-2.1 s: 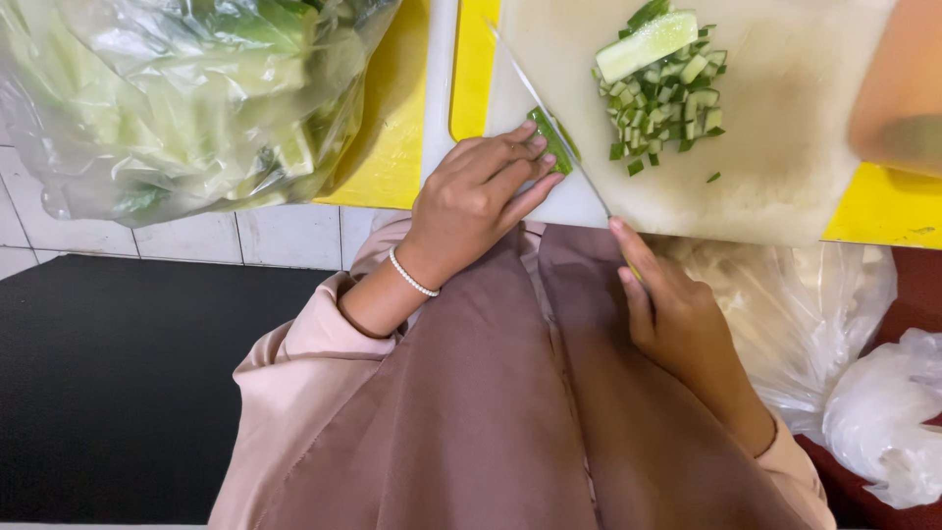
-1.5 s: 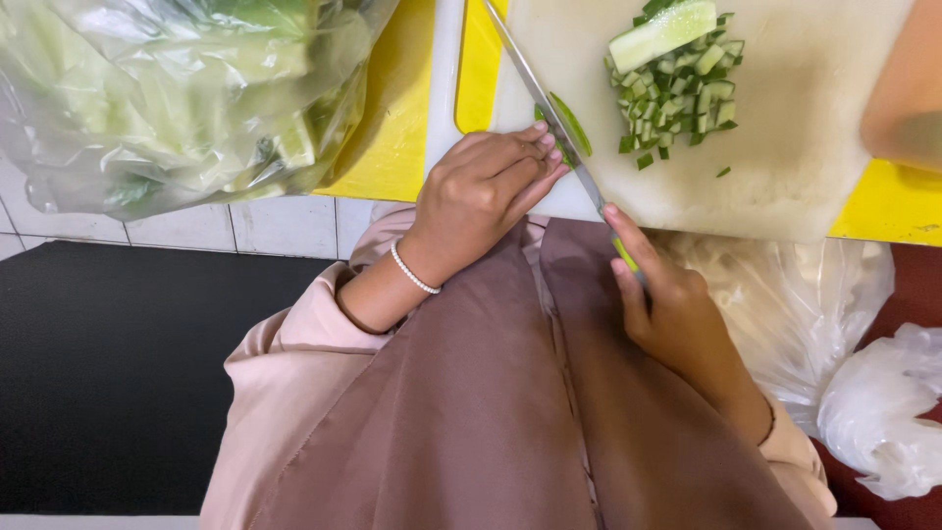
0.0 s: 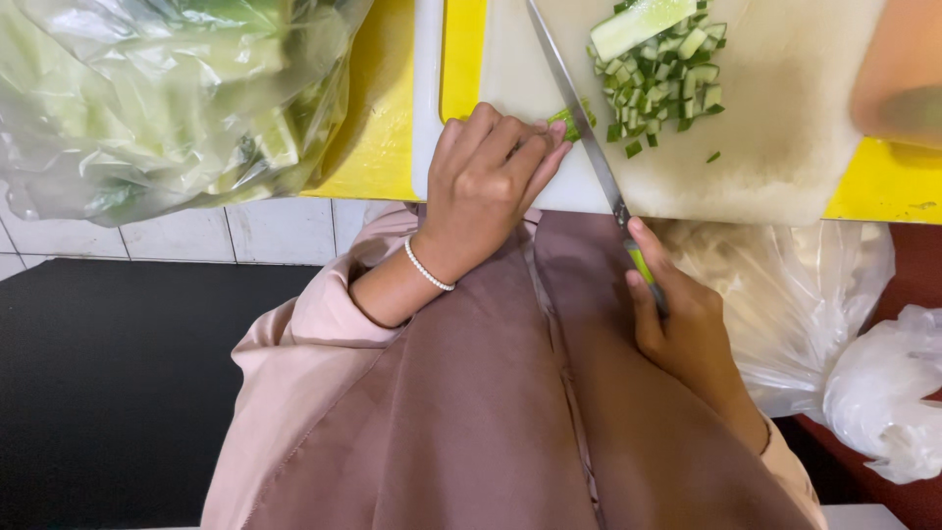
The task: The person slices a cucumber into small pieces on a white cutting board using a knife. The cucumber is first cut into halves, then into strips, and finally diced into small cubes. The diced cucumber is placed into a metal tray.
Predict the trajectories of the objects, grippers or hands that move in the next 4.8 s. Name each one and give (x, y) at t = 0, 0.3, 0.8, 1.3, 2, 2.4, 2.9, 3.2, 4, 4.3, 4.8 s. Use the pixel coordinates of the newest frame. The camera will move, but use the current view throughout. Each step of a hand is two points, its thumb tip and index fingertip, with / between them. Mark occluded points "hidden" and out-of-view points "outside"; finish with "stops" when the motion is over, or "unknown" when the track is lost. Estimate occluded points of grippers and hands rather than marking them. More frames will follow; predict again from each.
knife with green and grey handle: (602, 169) (585, 164) (576, 167) (567, 169) (549, 180) (647, 158) (782, 165) (657, 161) (611, 175) (600, 183) (584, 168)
short green cucumber slab: (567, 122) (568, 122) (564, 125) (560, 123) (546, 127) (600, 102) hidden hidden hidden hidden hidden
cucumber slab with pale flesh and green skin: (643, 24) (643, 24) (643, 24) (643, 24) (643, 24) (643, 24) (651, 19) (556, 1) (543, 112) stops
left hand: (564, 138)/(549, 146) (561, 135)/(552, 142) (542, 143)/(523, 134) (533, 146)/(507, 142) (509, 158)/(490, 138) (567, 132)/(550, 111) (630, 62)/(648, 3) (517, 1)/outside (551, 145)/(528, 123) (551, 146)/(538, 118) (550, 150)/(542, 125)
right hand: (635, 274)/(633, 225) (618, 257)/(602, 203) (615, 265)/(603, 218) (609, 268)/(590, 222) (606, 273)/(561, 224) (656, 271)/(674, 225) (736, 288)/(789, 237) (670, 293)/(688, 236) (643, 287)/(646, 232) (633, 287)/(632, 235) (627, 265)/(611, 213)

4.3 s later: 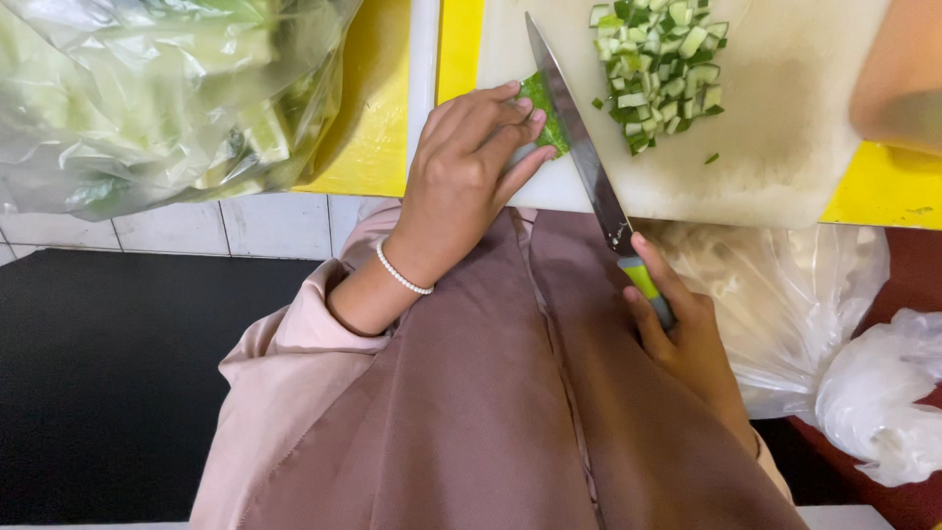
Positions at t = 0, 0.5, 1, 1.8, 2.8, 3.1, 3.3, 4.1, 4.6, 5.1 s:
knife with green and grey handle: (601, 188) (585, 173) (587, 160) (588, 175) (584, 163) (576, 167) (576, 169) (574, 128) (645, 148) (605, 176)
cucumber slab with pale flesh and green skin: (545, 115) (550, 115) (545, 119) (541, 120) (547, 115) (549, 109) (548, 110) (554, 111) (570, 116) (565, 121)
left hand: (553, 153)/(540, 124) (552, 157)/(544, 131) (548, 159)/(538, 136) (541, 154)/(532, 135) (532, 145)/(522, 144) (532, 145)/(520, 147) (534, 145)/(522, 144) (539, 148)/(530, 144) (566, 124)/(584, 119) (572, 126)/(548, 145)
right hand: (631, 294)/(632, 240) (627, 271)/(611, 219) (623, 265)/(625, 203) (617, 276)/(621, 227) (615, 264)/(618, 216) (612, 270)/(613, 222) (611, 271)/(611, 220) (610, 222)/(604, 160) (658, 269)/(679, 208) (631, 286)/(636, 234)

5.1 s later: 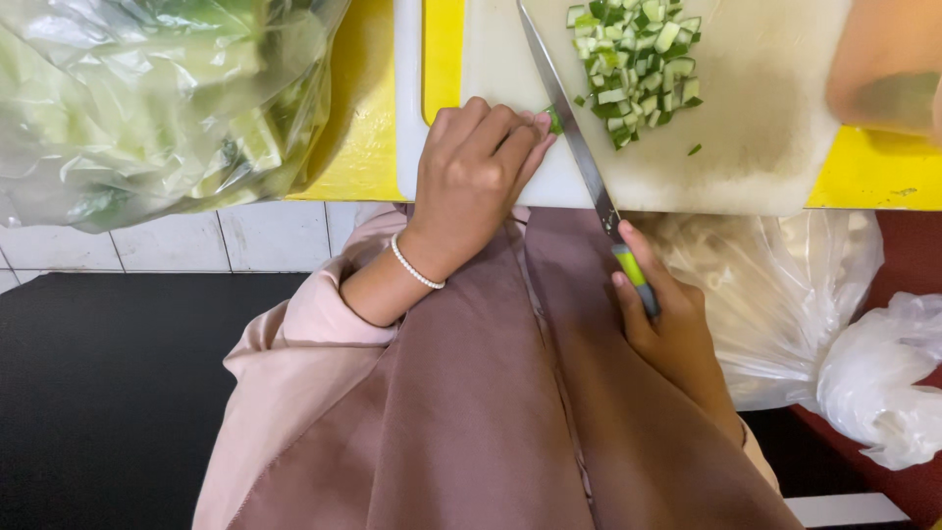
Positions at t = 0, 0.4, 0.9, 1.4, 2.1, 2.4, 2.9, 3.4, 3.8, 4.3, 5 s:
knife with green and grey handle: (590, 174) (588, 145) (559, 134) (538, 137) (548, 136) (515, 146) (518, 140) (560, 98) (685, 112) (802, 111) (828, 150)
cucumber slab with pale flesh and green skin: (548, 121) (545, 125) (540, 127) (527, 127) (511, 141) (514, 143) (512, 143) (520, 145) hidden hidden hidden
whole cucumber: hidden hidden hidden hidden hidden hidden hidden hidden (917, 98) (917, 98) outside
left hand: (553, 124)/(531, 144) (552, 138)/(539, 137) (537, 142)/(522, 147) (529, 143)/(514, 154) (515, 154)/(495, 161) (517, 155)/(500, 159) (503, 153)/(501, 162) (511, 148)/(505, 162) (615, 123)/(604, 107) (864, 38)/(914, 3) outside
right hand: (622, 280)/(624, 229) (621, 242)/(611, 192) (597, 223)/(581, 170) (581, 213)/(553, 170) (581, 227)/(571, 177) (563, 225)/(535, 181) (571, 241)/(554, 191) (600, 198)/(574, 148) (681, 224)/(704, 158) (766, 227)/(799, 172) (781, 260)/(818, 209)

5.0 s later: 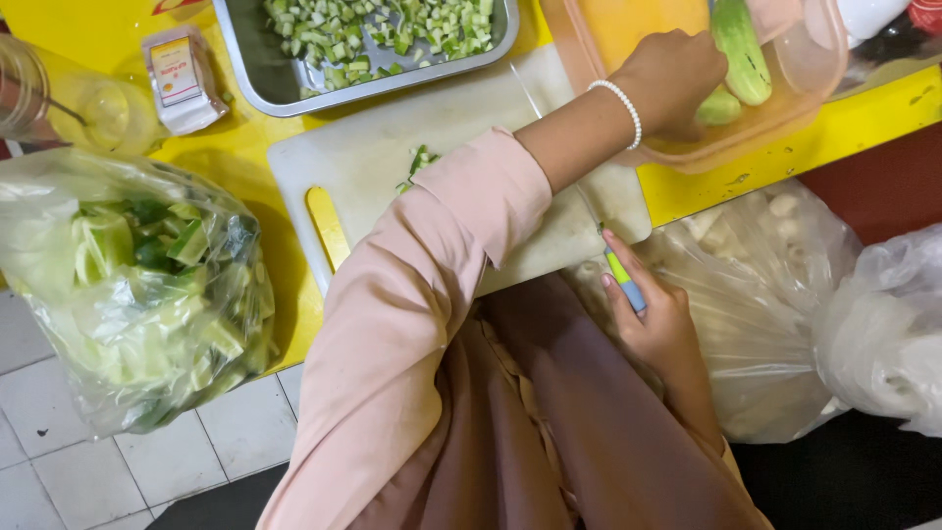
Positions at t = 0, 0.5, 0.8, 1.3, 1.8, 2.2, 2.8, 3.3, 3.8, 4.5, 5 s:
knife with green and grey handle: (584, 199) (542, 203) (478, 240) (421, 268) (398, 253) (424, 240) (432, 262) (394, 244) (465, 216) (458, 208) (441, 218)
whole cucumber: (712, 103) (473, 143) (369, 257) (367, 267) (357, 276) (333, 293) (365, 274) (351, 281) (323, 305) stops
pale cucumber end: hidden hidden hidden hidden (380, 232) (380, 232) (380, 232) (380, 232) (387, 217) (131, 259) hidden
dark green cucumber end: hidden hidden hidden hidden hidden hidden hidden (393, 253) (406, 232) (182, 258) (103, 282)
left hand: (701, 123)/(697, 91) (457, 159)/(483, 135) (380, 263)/(355, 239) (379, 270)/(354, 255) (371, 284)/(347, 260) (355, 296)/(300, 268) (389, 273)/(368, 277) (383, 275)/(354, 278) (421, 236)/(393, 223) (197, 252)/(140, 256) unknown
right hand: (607, 281)/(606, 237) (582, 294)/(582, 247) (534, 324)/(520, 281) (479, 332)/(456, 295) (462, 310)/(431, 269) (483, 308)/(463, 263) (495, 335)/(477, 293) (454, 296)/(422, 271) (517, 299)/(511, 251) (504, 296)/(508, 242) (490, 303)/(491, 250)

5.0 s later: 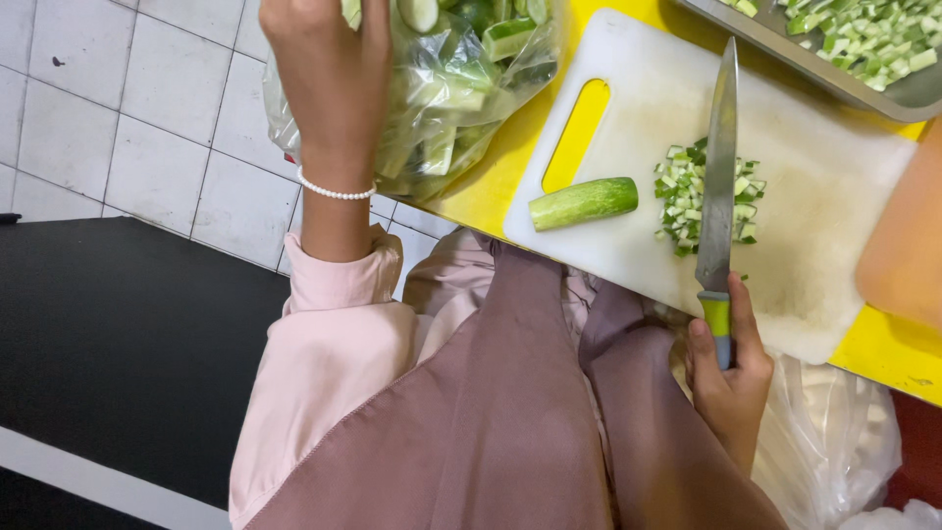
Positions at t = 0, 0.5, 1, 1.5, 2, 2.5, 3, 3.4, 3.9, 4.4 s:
knife with green and grey handle: (718, 213) (716, 222) (697, 245) (687, 249) (646, 203) (667, 208) (655, 251) (652, 238) (638, 216) (685, 226)
whole cucumber: (583, 203) (612, 193) (668, 174) (669, 175) (670, 184) (655, 168) (643, 194) (641, 196) (639, 163) (639, 177)
lengthwise cucumber slice: hidden hidden hidden hidden hidden hidden hidden (663, 190) (699, 153) (663, 119)
right hand: (697, 322)/(730, 278) (699, 334)/(730, 290) (699, 363)/(722, 314) (694, 369)/(712, 318) (646, 297)/(660, 244) (668, 293)/(681, 242) (668, 361)/(683, 310) (659, 329)/(662, 281) (658, 281)/(662, 230) (685, 322)/(704, 264)

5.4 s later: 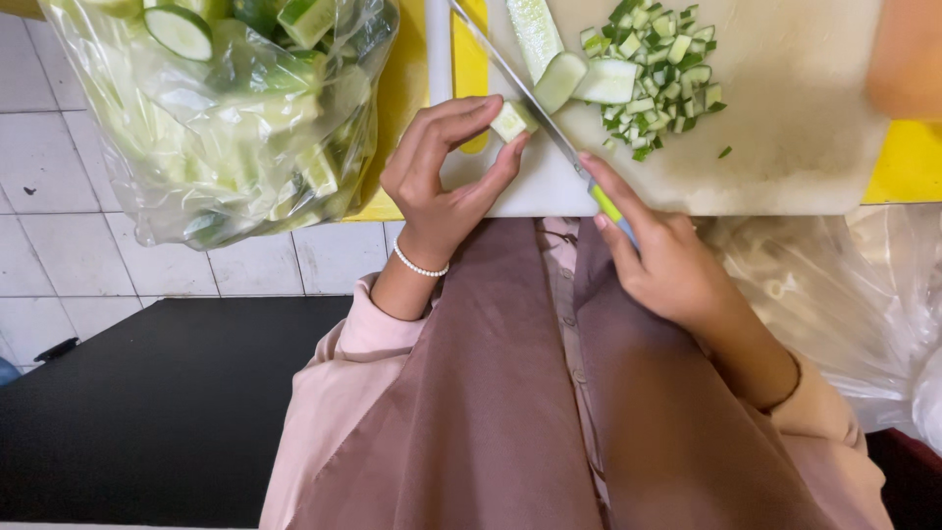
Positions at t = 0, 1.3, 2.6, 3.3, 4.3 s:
knife with green and grey handle: (555, 135) (539, 164) (568, 146) (641, 128) (600, 204)
whole cucumber: (511, 122) (506, 138) (58, 100) (149, 23) hidden
lengthwise cucumber slice: (559, 81) (562, 43) stops
lengthwise cucumber slice: hidden (527, 126) (526, 55) (526, 55) (525, 149)
left hand: (519, 128)/(489, 111) (520, 139)/(495, 128) (26, 46)/outside (423, 113)/(414, 92) (545, 197)/(524, 160)
right hand: (599, 219)/(583, 152) (588, 268)/(576, 209) (615, 235)/(611, 161) (674, 239)/(683, 159) (657, 296)/(648, 238)

